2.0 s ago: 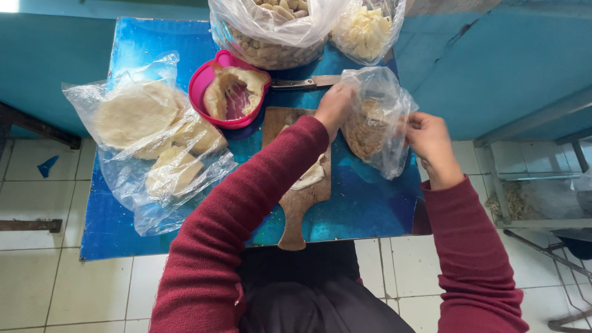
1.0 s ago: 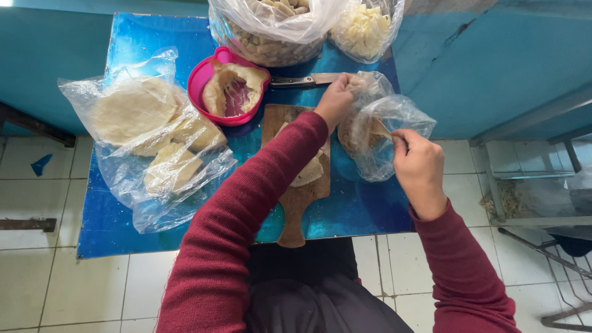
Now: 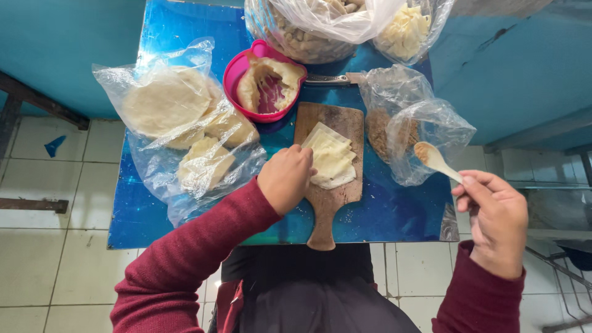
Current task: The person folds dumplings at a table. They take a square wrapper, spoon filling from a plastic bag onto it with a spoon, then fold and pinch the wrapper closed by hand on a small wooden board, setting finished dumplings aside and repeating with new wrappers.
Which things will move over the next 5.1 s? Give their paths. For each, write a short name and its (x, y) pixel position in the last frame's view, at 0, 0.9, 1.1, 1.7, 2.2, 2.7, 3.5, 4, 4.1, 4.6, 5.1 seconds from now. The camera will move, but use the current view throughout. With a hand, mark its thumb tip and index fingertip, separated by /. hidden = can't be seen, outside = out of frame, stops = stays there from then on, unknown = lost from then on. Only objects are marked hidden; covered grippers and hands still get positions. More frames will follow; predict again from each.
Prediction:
cream plastic spoon: (442, 166) (347, 172) (348, 174) (420, 160) stops
square dumpling wrapper: (329, 161) (331, 170) (331, 171) (334, 167) (335, 172) (335, 176) (333, 169) stops
left hand: (313, 173)/(304, 165) (316, 174)/(316, 160) (317, 174)/(318, 157) (324, 173)/(326, 158) (328, 178)/(331, 157) (321, 183)/(328, 176) (328, 176)/(323, 172) (319, 184)/(320, 175) (320, 185)/(320, 175) (318, 176)/(321, 169) (317, 180)/(321, 171)
right hand: (467, 179)/(461, 175) (381, 197)/(367, 183) (381, 199)/(368, 187) (418, 175)/(426, 167) (348, 180)/(352, 176) (347, 182)/(345, 173) (337, 175)/(343, 171) (339, 173)/(335, 170) (338, 177)/(336, 171) (335, 172)/(338, 166) (337, 172)/(334, 166)

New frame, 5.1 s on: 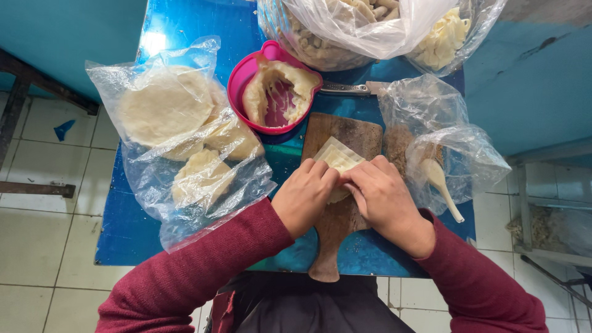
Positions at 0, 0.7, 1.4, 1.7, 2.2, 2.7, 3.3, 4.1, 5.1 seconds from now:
cream plastic spoon: (441, 187) (441, 187) (441, 187) (441, 187) (441, 187) (441, 187) (441, 187) (447, 153) (434, 177)
square dumpling wrapper: (339, 181) (337, 184) (335, 181) (337, 178) (337, 171) (351, 156) (409, 30) hidden hidden
left hand: (325, 192)/(329, 183) (322, 195)/(328, 187) (324, 191)/(327, 182) (324, 186)/(326, 181) (321, 186)/(330, 167) (334, 176)/(345, 152) (395, 49)/(397, 13) (317, 155)/(308, 152) (324, 173)/(313, 165)
right hand: (347, 187)/(344, 180) (346, 190)/(345, 185) (345, 190)/(342, 184) (345, 184)/(340, 179) (351, 185)/(340, 171) (358, 162)/(360, 143) (435, 189)/(445, 182) (449, 154)/(450, 150) (465, 188)/(458, 189)

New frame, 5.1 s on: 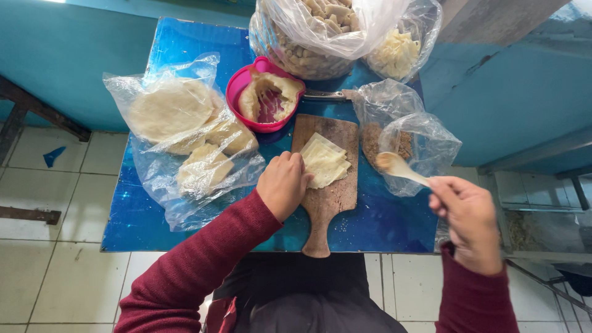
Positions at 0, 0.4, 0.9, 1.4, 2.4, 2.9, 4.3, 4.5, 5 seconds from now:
cream plastic spoon: (405, 171) (346, 166) (339, 176) (416, 173) (414, 178) stops
square dumpling wrapper: (324, 162) (321, 165) (320, 169) (325, 169) (332, 172) (328, 173) (323, 174) stops
left hand: (310, 177)/(299, 170) (311, 181)/(296, 169) (308, 183)/(299, 176) (317, 178)/(319, 167) (324, 179)/(330, 167) (323, 180)/(324, 174) (310, 187)/(313, 181) stops
right hand: (434, 183)/(428, 184) (370, 180)/(370, 172) (372, 198)/(361, 186) (438, 186)/(444, 181) (341, 176)/(343, 169) (342, 183)/(332, 173) (330, 186)/(325, 179) (332, 182)/(326, 177) (330, 181)/(325, 176)

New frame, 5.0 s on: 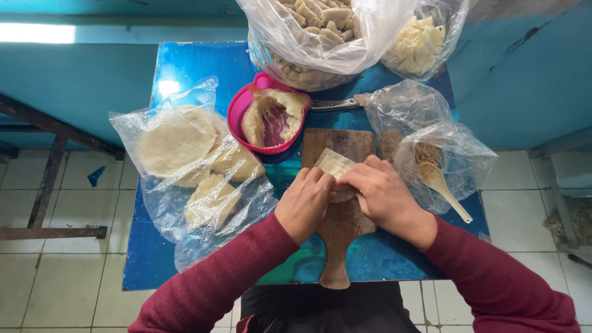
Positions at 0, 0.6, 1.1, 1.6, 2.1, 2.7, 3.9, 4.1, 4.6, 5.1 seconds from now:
cream plastic spoon: (443, 190) (443, 190) (443, 190) (443, 190) (443, 190) (443, 190) (435, 175) (438, 169) (421, 156) (446, 169)
square dumpling wrapper: (337, 185) (334, 187) (337, 185) (336, 180) (338, 172) (335, 168) hidden hidden hidden hidden
left hand: (328, 195)/(329, 187) (325, 195)/(328, 187) (324, 194)/(328, 188) (328, 188)/(328, 182) (324, 189)/(330, 177) (326, 182)/(329, 163) unknown
right hand: (349, 189)/(343, 184) (348, 190)/(344, 186) (347, 190)/(344, 185) (347, 183)/(342, 179) (348, 179)/(341, 172) (351, 175)/(339, 161) (440, 185)/(449, 177) (447, 173)/(451, 167) (433, 152)/(428, 154) (475, 172)/(464, 172)

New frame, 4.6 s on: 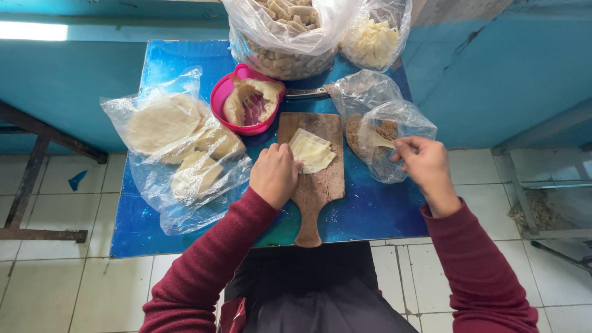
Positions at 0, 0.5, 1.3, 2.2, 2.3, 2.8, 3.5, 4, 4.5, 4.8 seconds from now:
cream plastic spoon: (385, 142) (405, 150) (324, 160) (400, 165) stops
square dumpling wrapper: (312, 152) (312, 152) (312, 159) (313, 159) (310, 157) (312, 159) (316, 160) (313, 163) (315, 166) (317, 161)
left hand: (300, 164)/(287, 158) (301, 161)/(290, 159) (303, 162)/(297, 153) (305, 157)/(305, 139) (304, 158)/(304, 141) (311, 166)/(309, 147) (313, 165)/(314, 145) (312, 174)/(317, 152) (310, 182)/(315, 171) (322, 183)/(311, 171)
right hand: (397, 141)/(393, 144) (430, 155)/(422, 156) (354, 179)/(342, 164) (330, 187)/(318, 176) (317, 181)/(311, 172) (325, 169)/(323, 161) (339, 168)/(348, 162) (332, 167)/(329, 161) (334, 183)/(328, 169) (332, 165)/(332, 161)

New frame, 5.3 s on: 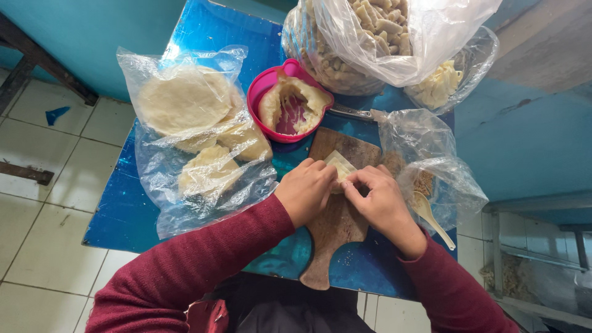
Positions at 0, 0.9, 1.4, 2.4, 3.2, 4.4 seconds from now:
square dumpling wrapper: (339, 184) (340, 179) (337, 177) (339, 174) (338, 169) (334, 165)
left hand: (330, 188)/(328, 182) (329, 189)/(329, 179) (325, 182)/(329, 178) (323, 183)/(328, 175) (325, 182)/(327, 173) (327, 174)/(330, 161)
right hand: (346, 186)/(348, 184) (349, 185)/(344, 176) (343, 179)/(344, 173) (343, 182)/(342, 176) (342, 173)/(341, 167) (344, 170)/(341, 165)

